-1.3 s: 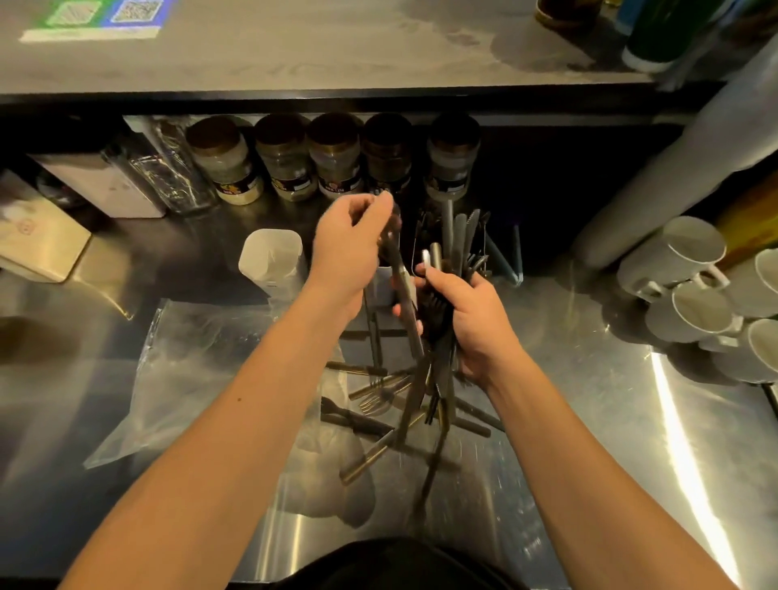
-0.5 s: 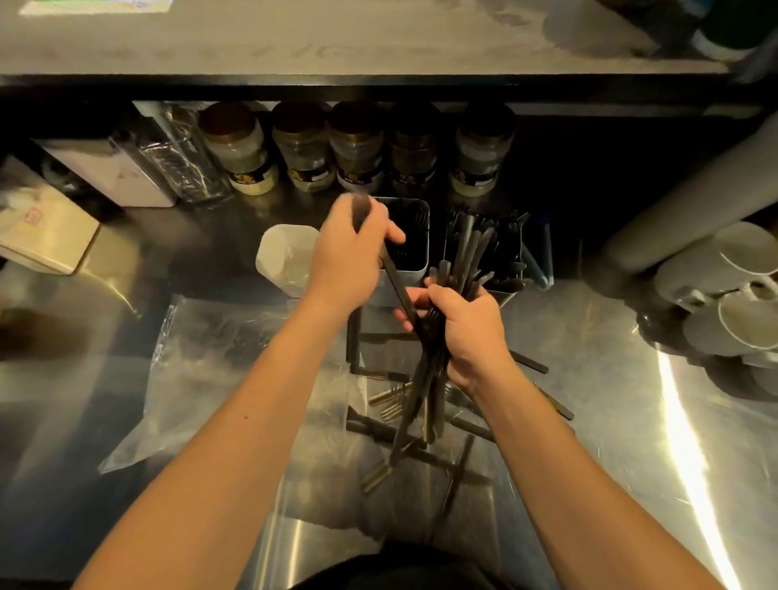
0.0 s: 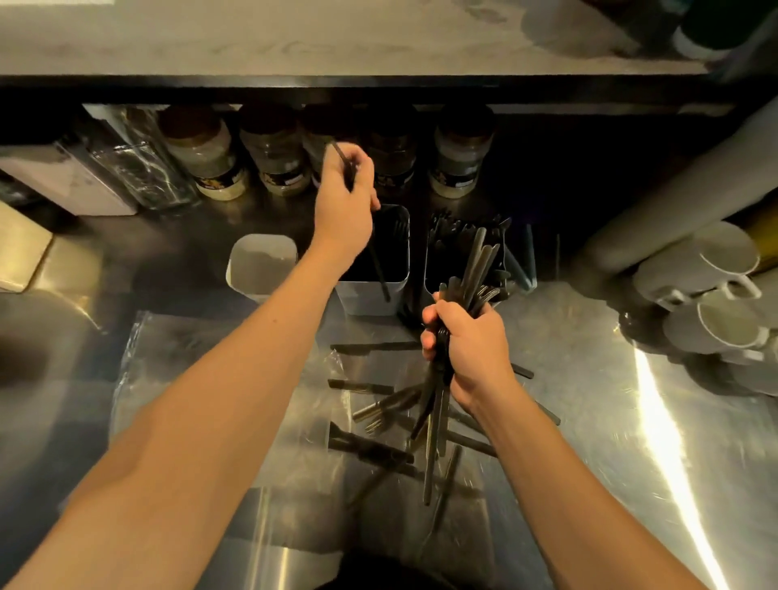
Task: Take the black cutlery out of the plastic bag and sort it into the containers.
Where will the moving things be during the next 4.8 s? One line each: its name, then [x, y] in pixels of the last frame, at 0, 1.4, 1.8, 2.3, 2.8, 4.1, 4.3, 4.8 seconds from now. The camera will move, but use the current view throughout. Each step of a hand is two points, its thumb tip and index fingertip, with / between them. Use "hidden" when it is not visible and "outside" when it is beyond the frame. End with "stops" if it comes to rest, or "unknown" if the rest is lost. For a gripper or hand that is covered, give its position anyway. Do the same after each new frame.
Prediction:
bunch of black cutlery: [446, 341] [436, 347] [437, 349] [432, 373] [429, 384] [441, 373] [442, 371] [450, 364]
few black forks: [367, 225] [370, 247] hidden hidden hidden hidden hidden hidden
few black forks: hidden hidden hidden hidden hidden [347, 195] [345, 217] hidden
left hand: [362, 165]/[364, 164] [362, 219]/[333, 152] [346, 178]/[356, 135] [420, 266]/[458, 274] [400, 285]/[426, 265] [346, 156]/[332, 138] [352, 174]/[349, 152] [384, 205]/[399, 224]
right hand: [433, 303]/[433, 295] [418, 309]/[417, 300] [416, 305]/[415, 295] [392, 317]/[387, 312] [376, 344]/[374, 335] [412, 342]/[394, 329] [414, 336]/[395, 324] [416, 314]/[394, 303]

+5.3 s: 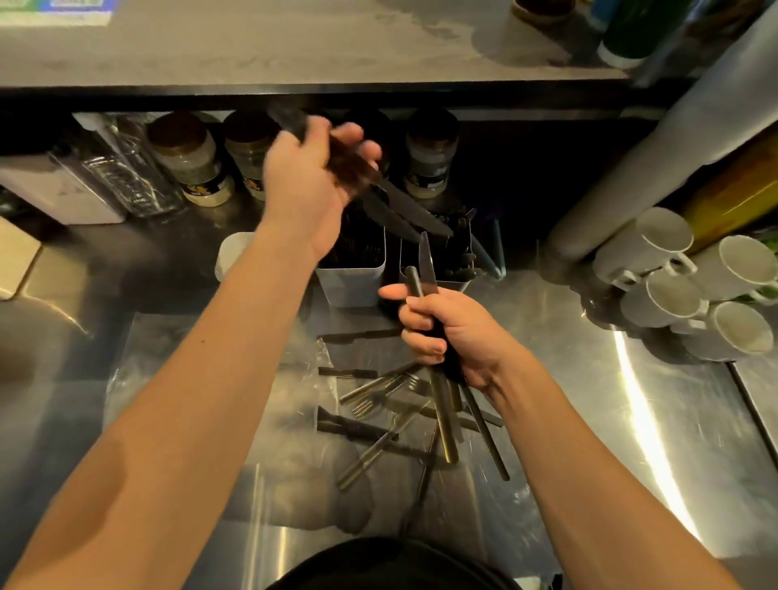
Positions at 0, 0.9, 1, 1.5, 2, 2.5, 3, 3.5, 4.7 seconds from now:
bunch of black cutlery: [445, 359] [462, 359] [461, 357] [424, 333] [465, 308] [510, 243] [476, 266] [493, 312] hidden
few black knives: [359, 176] [364, 278] [370, 284] [345, 243] [342, 180] [393, 199] [428, 207] hidden hidden
left hand: [317, 123]/[330, 127] [438, 243]/[428, 253] [446, 256]/[435, 268] [370, 194]/[373, 214] [333, 125]/[341, 131] [401, 173]/[410, 183] [444, 207]/[449, 209] [453, 221]/[452, 185] [338, 220]/[342, 192]
right hand: [406, 301]/[379, 293] [423, 272]/[413, 275] [420, 285]/[426, 280] [407, 283]/[376, 260] [480, 256]/[467, 229] [536, 206]/[536, 190] [466, 250]/[477, 200] [521, 221]/[506, 209] [358, 226]/[351, 209]

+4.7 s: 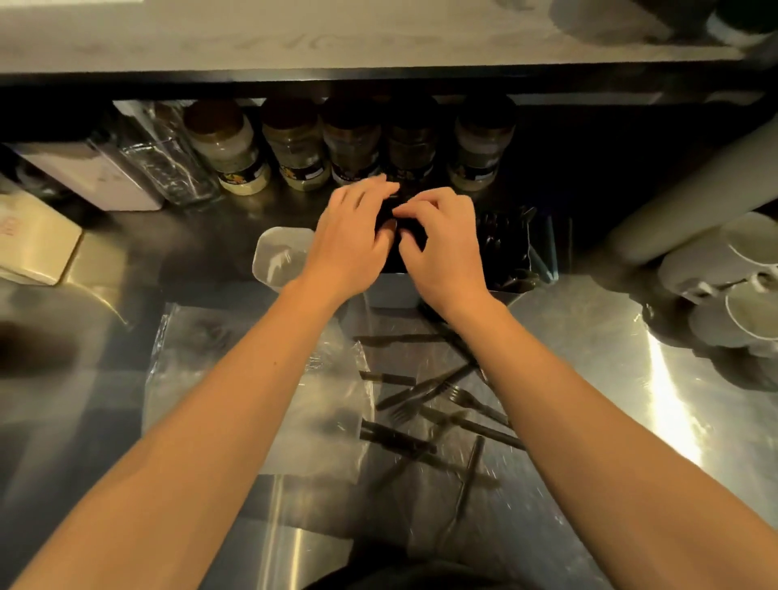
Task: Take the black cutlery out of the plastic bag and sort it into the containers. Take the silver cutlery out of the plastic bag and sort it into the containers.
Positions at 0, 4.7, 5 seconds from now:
clear plastic bag: [286, 408] [202, 404] [205, 395]
left hand: [386, 222]/[391, 189] [176, 399]/[157, 378] [179, 392]/[155, 372]

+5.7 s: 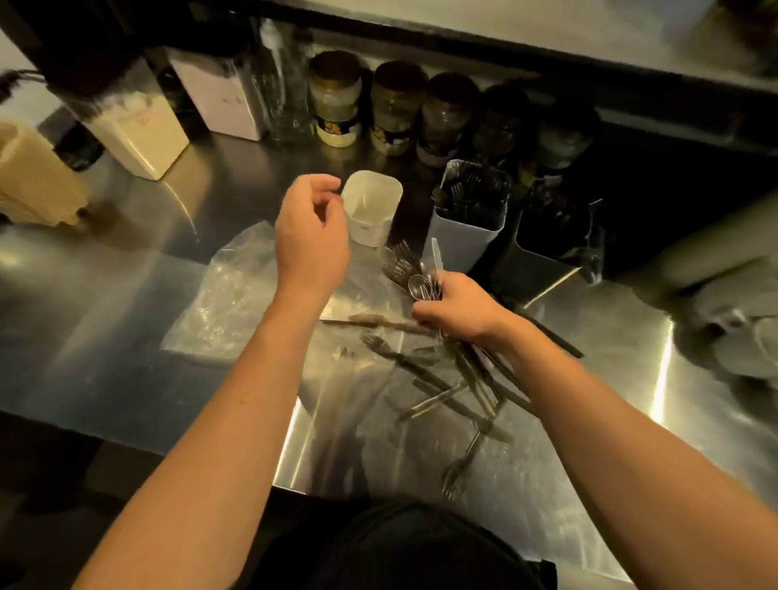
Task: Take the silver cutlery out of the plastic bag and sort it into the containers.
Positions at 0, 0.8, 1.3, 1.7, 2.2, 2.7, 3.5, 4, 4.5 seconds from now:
bunch of black cutlery and clear spoons: [444, 319] [526, 327] [497, 316] [449, 299] [411, 270] [401, 250] [415, 249] [409, 269] [418, 254]
clear plastic spoons: hidden [410, 192] [453, 232] [422, 202] [385, 206] [331, 146] [370, 182] hidden hidden
clear plastic spoon: [436, 262] [545, 259] [529, 250] [477, 231] [434, 210] [425, 201] [435, 202] [426, 183] [379, 179]
left hand: [330, 200]/[337, 184] [420, 194]/[444, 195] [451, 208]/[450, 220] [454, 218]/[427, 228] [391, 204]/[381, 214] [327, 131]/[324, 141] [377, 187]/[379, 169] [430, 187]/[428, 196] [377, 185]/[381, 179]
right hand: [413, 313]/[420, 310] [499, 295]/[475, 281] [471, 261]/[468, 279] [421, 253]/[427, 266] [372, 237]/[388, 233] [384, 199]/[381, 220] [395, 199]/[396, 224] [383, 216]/[384, 216] [384, 209]/[398, 227]

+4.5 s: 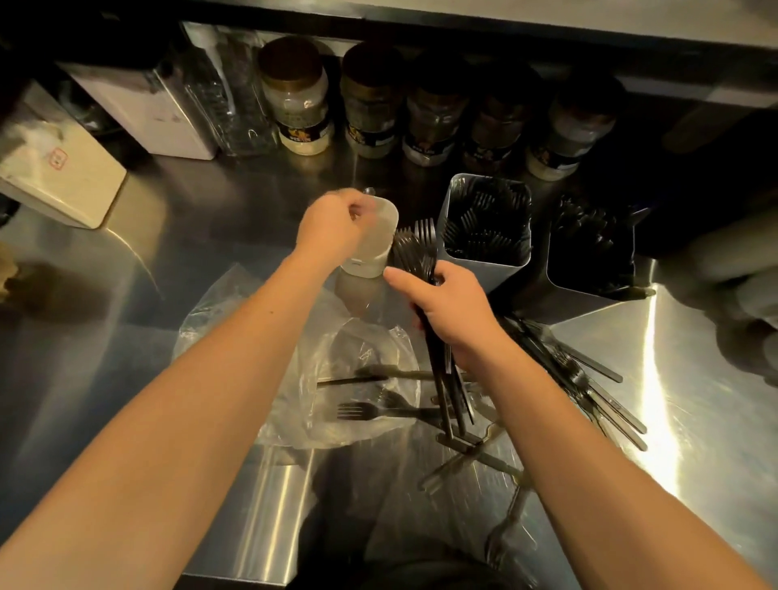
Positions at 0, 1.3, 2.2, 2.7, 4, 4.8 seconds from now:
bunch of black cutlery and clear spoons: [435, 322] [523, 368] [587, 379] [622, 383] [601, 388] [605, 388]
bunch of black forks: hidden [423, 343] [490, 241] [494, 330] [462, 292] [576, 278]
left hand: [367, 216]/[369, 204] [518, 238]/[497, 253] [451, 167]/[482, 165] [608, 255]/[563, 279] [550, 156]/[534, 181] [601, 176]/[612, 193]
right hand: [385, 270]/[405, 287] [515, 273]/[502, 311] [552, 321]/[544, 329] [591, 300]/[589, 327] [575, 308]/[548, 323] [584, 281]/[559, 295]

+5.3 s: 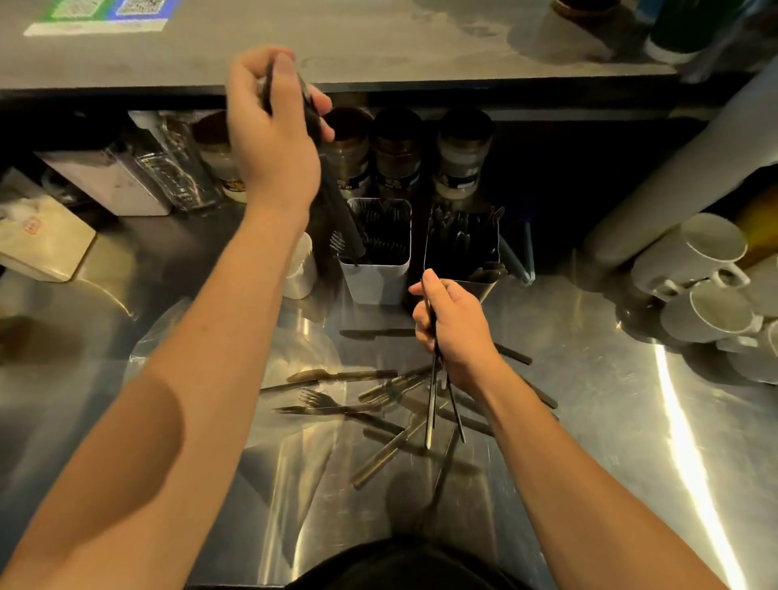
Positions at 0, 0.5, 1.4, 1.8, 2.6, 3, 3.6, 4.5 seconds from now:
bunch of black cutlery and clear spoons: [438, 359] [443, 338] [440, 327] [439, 331] [455, 312] [463, 303] [521, 294] [526, 296]
bunch of black forks: [319, 170] [373, 205] hidden hidden hidden hidden hidden hidden
black fork: hidden hidden [417, 332] [394, 325] [362, 173] [360, 188] hidden hidden
black knife: hidden hidden hidden hidden [454, 301] [461, 305] [479, 265] hidden
left hand: [283, 68]/[294, 72] [390, 179]/[383, 186] [467, 273]/[438, 259] [420, 292]/[430, 295] [370, 190]/[340, 102] [350, 152]/[344, 148] [504, 243]/[517, 206] [489, 242]/[477, 218]
right hand: [427, 273]/[409, 291] [434, 249]/[416, 271] [459, 221]/[436, 252] [465, 231]/[417, 264] [451, 253]/[441, 256] [471, 225]/[451, 236] [521, 214]/[510, 209] [561, 229]/[532, 231]

